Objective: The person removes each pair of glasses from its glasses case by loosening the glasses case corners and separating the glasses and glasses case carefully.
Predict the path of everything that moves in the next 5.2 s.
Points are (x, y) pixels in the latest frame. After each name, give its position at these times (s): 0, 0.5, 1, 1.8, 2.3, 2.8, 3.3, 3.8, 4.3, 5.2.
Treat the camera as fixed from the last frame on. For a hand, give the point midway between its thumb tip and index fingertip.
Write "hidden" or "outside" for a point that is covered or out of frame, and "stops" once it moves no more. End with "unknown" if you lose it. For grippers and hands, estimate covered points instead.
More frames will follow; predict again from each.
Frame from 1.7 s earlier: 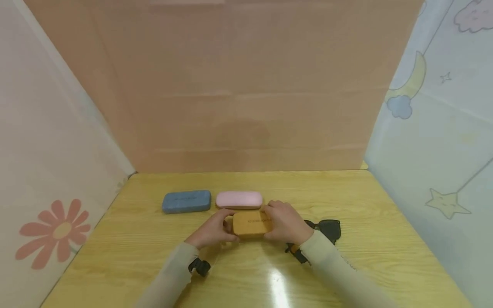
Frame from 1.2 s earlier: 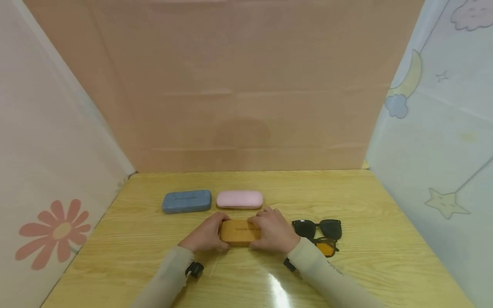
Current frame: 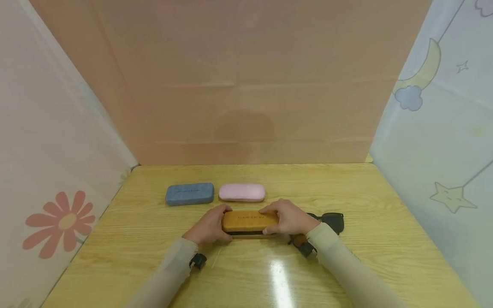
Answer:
right hand: (263, 225) (263, 219) (267, 209) (257, 225) (254, 226) (256, 227) stops

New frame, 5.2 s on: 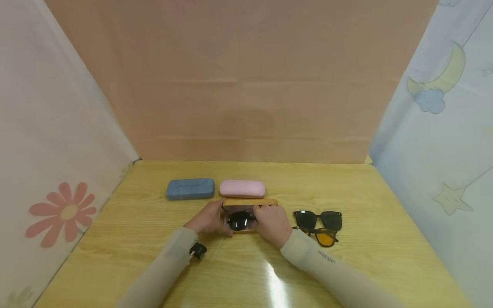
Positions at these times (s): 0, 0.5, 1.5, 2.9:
black aviator sunglasses: (250, 219) (252, 220) (261, 249) (261, 252)
right hand: (257, 224) (265, 224) (273, 248) (269, 215)

